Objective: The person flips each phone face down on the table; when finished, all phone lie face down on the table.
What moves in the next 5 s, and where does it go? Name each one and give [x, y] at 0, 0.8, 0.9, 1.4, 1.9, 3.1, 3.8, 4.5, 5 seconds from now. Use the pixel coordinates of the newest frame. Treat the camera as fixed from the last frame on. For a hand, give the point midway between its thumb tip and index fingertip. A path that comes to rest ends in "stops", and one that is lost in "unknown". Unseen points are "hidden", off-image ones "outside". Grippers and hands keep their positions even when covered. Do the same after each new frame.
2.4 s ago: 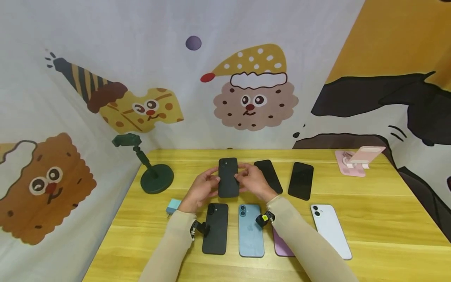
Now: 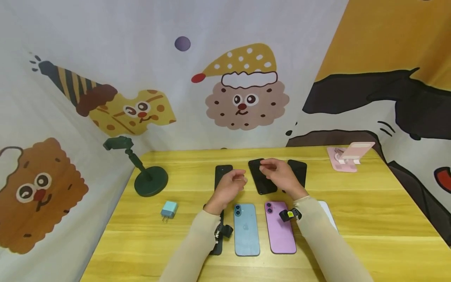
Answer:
left hand: [247, 176] [256, 178] [256, 177] [251, 176] [255, 175] [254, 175] [250, 173] [252, 177] [252, 177]
right hand: [262, 166] [271, 170] [270, 170] [266, 173] [259, 174] [263, 169] [265, 169] [265, 174] [266, 176]

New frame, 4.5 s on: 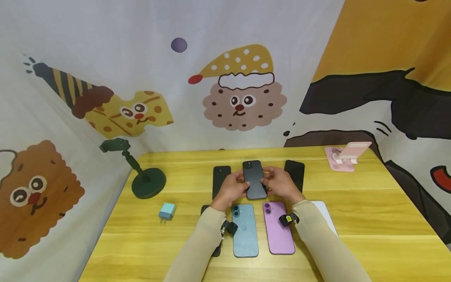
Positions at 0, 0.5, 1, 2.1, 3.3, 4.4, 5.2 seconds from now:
left hand: [250, 177] [250, 177] [251, 177] [281, 172] [284, 175] [292, 176] [283, 174]
right hand: [263, 175] [264, 176] [264, 175] [296, 167] [298, 173] [289, 171] [294, 166]

